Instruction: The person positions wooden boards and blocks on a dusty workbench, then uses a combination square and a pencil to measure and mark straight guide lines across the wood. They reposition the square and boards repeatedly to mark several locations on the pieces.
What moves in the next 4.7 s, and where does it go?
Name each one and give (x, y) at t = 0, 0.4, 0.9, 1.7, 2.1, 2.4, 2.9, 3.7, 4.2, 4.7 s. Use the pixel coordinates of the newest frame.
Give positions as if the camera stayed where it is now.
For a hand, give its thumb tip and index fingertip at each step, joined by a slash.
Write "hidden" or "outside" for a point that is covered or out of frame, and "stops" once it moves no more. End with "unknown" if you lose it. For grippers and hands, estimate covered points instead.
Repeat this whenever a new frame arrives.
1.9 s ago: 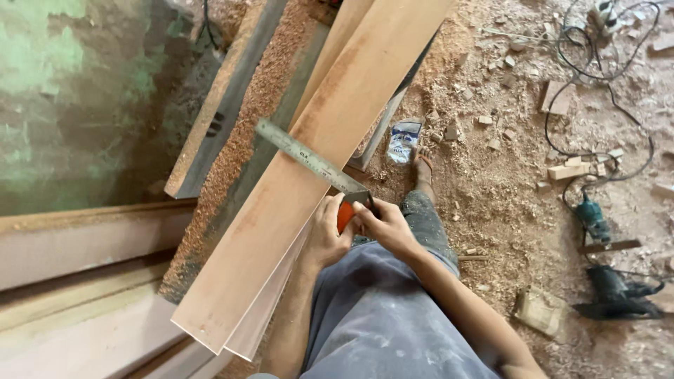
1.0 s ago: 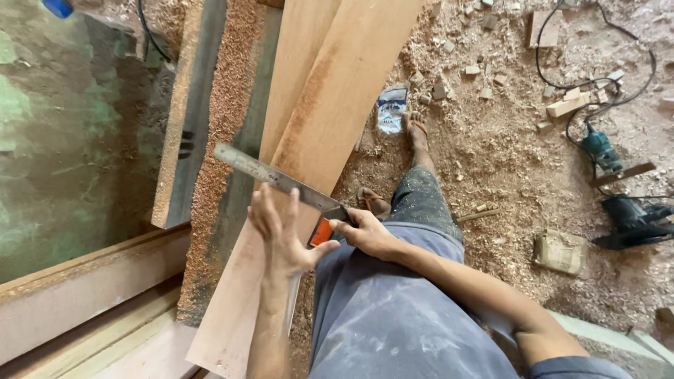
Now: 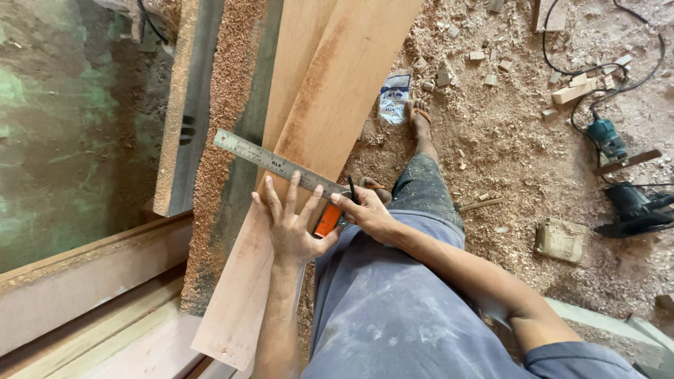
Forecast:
steel try square with orange handle: (295, 174) (295, 173) (296, 173) (295, 174) (279, 164) (292, 169) (295, 169) (305, 159) (305, 158) (303, 154)
black marking pencil: (354, 193) (355, 191) (355, 190) (374, 150) (290, 151) (332, 177) (358, 145) (362, 173) (362, 171) (341, 114)
left hand: (335, 226)/(322, 189) (337, 224)/(323, 187) (337, 226)/(323, 189) (346, 226)/(322, 184) (343, 227)/(319, 181) (339, 225)/(321, 185) (342, 221)/(323, 190) (347, 209)/(332, 177) (347, 210)/(334, 174) (353, 211)/(330, 167)
right hand: (336, 197)/(334, 202) (335, 197)/(335, 204) (336, 199)/(337, 205) (362, 150)/(357, 161) (281, 157)/(282, 150) (327, 181)/(334, 178) (347, 143)/(352, 146) (340, 183)/(339, 186) (341, 182)/(341, 187) (322, 114)/(320, 121)

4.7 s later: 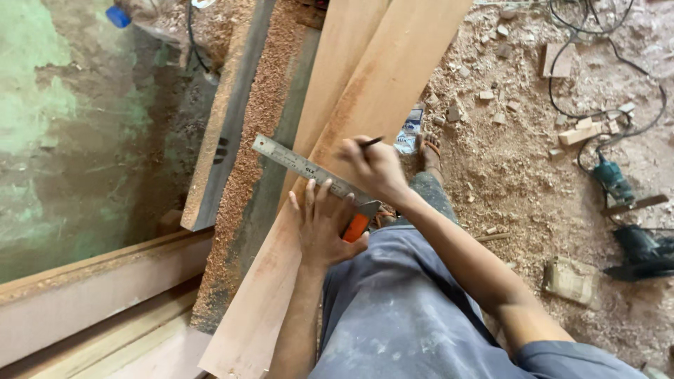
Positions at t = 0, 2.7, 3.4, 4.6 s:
steel try square with orange handle: (326, 180) (536, 140) (549, 112) (494, 60)
black marking pencil: (365, 145) (556, 159) (558, 140) (496, 95)
long wooden plank with a dark stain: (339, 149) (339, 149) (339, 149) (329, 113)
left hand: (370, 237)/(351, 194) outside outside (358, 161)/(312, 118)
right hand: (348, 145)/(345, 151) (522, 167)/(508, 159) (522, 148)/(510, 141) (462, 99)/(455, 93)

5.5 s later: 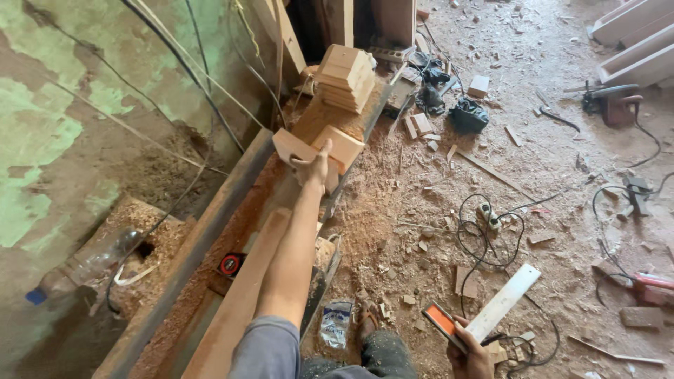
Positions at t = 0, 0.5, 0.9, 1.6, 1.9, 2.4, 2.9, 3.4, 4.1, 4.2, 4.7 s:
steel try square with orange handle: (491, 316) (477, 270) (405, 245) (344, 303) (335, 290) (324, 276) (318, 276) (298, 281) (265, 322) (253, 344) outside
black marking pencil: (491, 340) (479, 292) (415, 267) (359, 331) (352, 313) (343, 297) (337, 302) (320, 308) (288, 349) outside (267, 347)
short rectangular wooden block: (303, 156) (298, 252) (239, 371) outside outside outside outside outside outside stops
left hand: (332, 138)/(285, 154) (277, 252)/(282, 248) (209, 375)/(208, 366) outside outside outside outside outside outside outside outside
right hand: (458, 323)/(452, 314) (451, 285)/(446, 278) (391, 275)/(386, 267) (335, 341)/(332, 330) (329, 325)/(325, 316) (322, 312)/(317, 306) (315, 320)/(311, 312) (297, 327)/(296, 317) (270, 371)/(264, 373) outside (251, 378)/(254, 371)

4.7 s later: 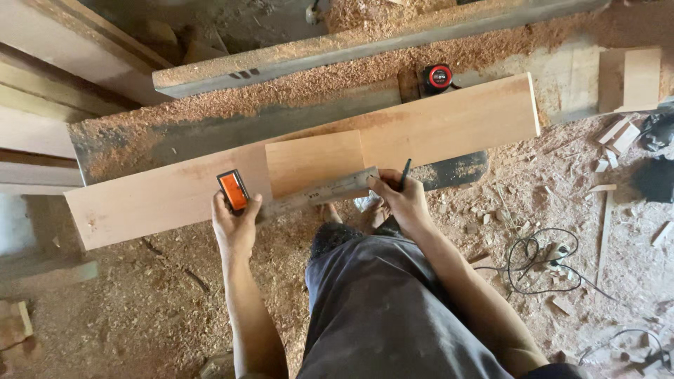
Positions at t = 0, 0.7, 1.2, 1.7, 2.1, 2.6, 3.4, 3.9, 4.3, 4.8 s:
steel try square with orange handle: (295, 202) (288, 184) (289, 183) (290, 183) (291, 183) (289, 184) (289, 185) (288, 184) (288, 190) (268, 200)
black marking pencil: (404, 176) (388, 178) (392, 156) (378, 156) (378, 157) (380, 156) (381, 156) (383, 154) (382, 192) (374, 196)
left hand: (259, 196)/(234, 191) (263, 183)/(205, 147) (264, 182)/(202, 143) (263, 182)/(203, 143) (265, 182)/(203, 144) (264, 184)/(209, 142) (263, 187)/(227, 146) (261, 183)/(244, 161) (270, 213)/(248, 179) (221, 202)/(215, 198)
right hand: (376, 183)/(374, 179) (366, 178)/(369, 165) (363, 164)/(370, 166) (353, 161)/(354, 159) (352, 163)/(352, 161) (354, 162)/(355, 161) (356, 161)/(357, 159) (358, 162)/(359, 161) (366, 182)/(368, 171) (356, 180)/(355, 176)

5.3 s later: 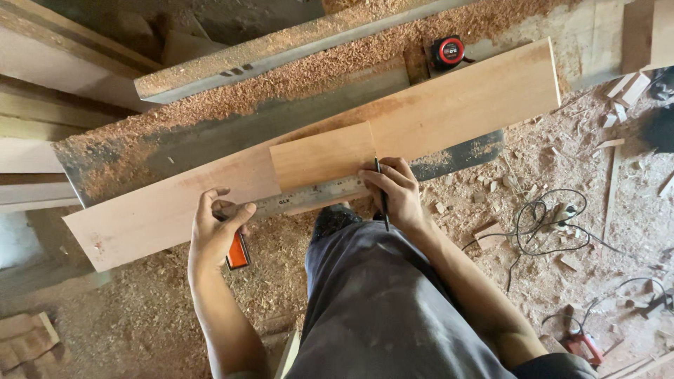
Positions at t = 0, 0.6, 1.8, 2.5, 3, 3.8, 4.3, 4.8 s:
steel try square with orange handle: (281, 202) (275, 190) stops
black marking pencil: (382, 195) (379, 198) (387, 168) (348, 157) (352, 153) (347, 159) (353, 152) (398, 189)
left hand: (250, 208)/(230, 192) (242, 198)/(227, 188) stops
right hand: (369, 182)/(364, 171) (363, 187)/(361, 173) (356, 165)/(353, 163) (324, 165)/(324, 160) (325, 163)/(324, 159) (322, 168)/(322, 162) (326, 164)/(326, 161) (377, 170)/(378, 164)

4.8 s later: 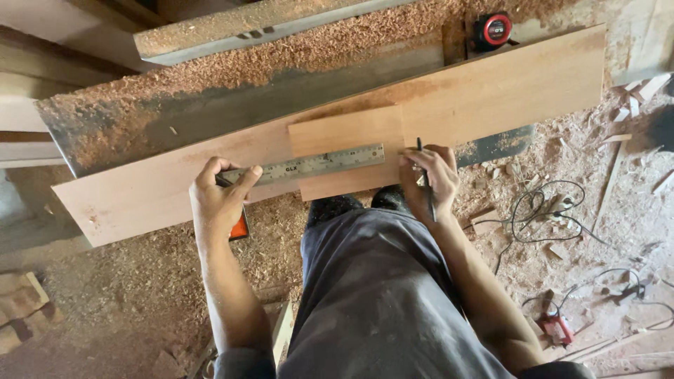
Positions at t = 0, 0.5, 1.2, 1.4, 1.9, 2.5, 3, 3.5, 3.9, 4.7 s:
steel try square with orange handle: (289, 169) (287, 169) (268, 165) (290, 163) (345, 147) (308, 169) (352, 146) (365, 133) (368, 130) (371, 127)
black marking pencil: (427, 180) (398, 184) (419, 191) (401, 192) (366, 193) hidden hidden (392, 193) (395, 196) (411, 180)
left hand: (256, 171)/(240, 175) (256, 169)/(238, 174) (239, 198)/(222, 178) (327, 251)/(327, 251) (352, 223)/(365, 210) (319, 211)/(318, 204) (354, 209)/(355, 174) (353, 212)/(373, 183) stops
right hand: (405, 157)/(407, 152) (386, 171)/(381, 159) (403, 172)/(403, 153) (399, 198)/(385, 191) (369, 208)/(361, 205) (341, 229)/(340, 223) (369, 199)/(358, 204) (377, 183)/(369, 189) (382, 185)/(370, 187) (401, 172)/(404, 164)

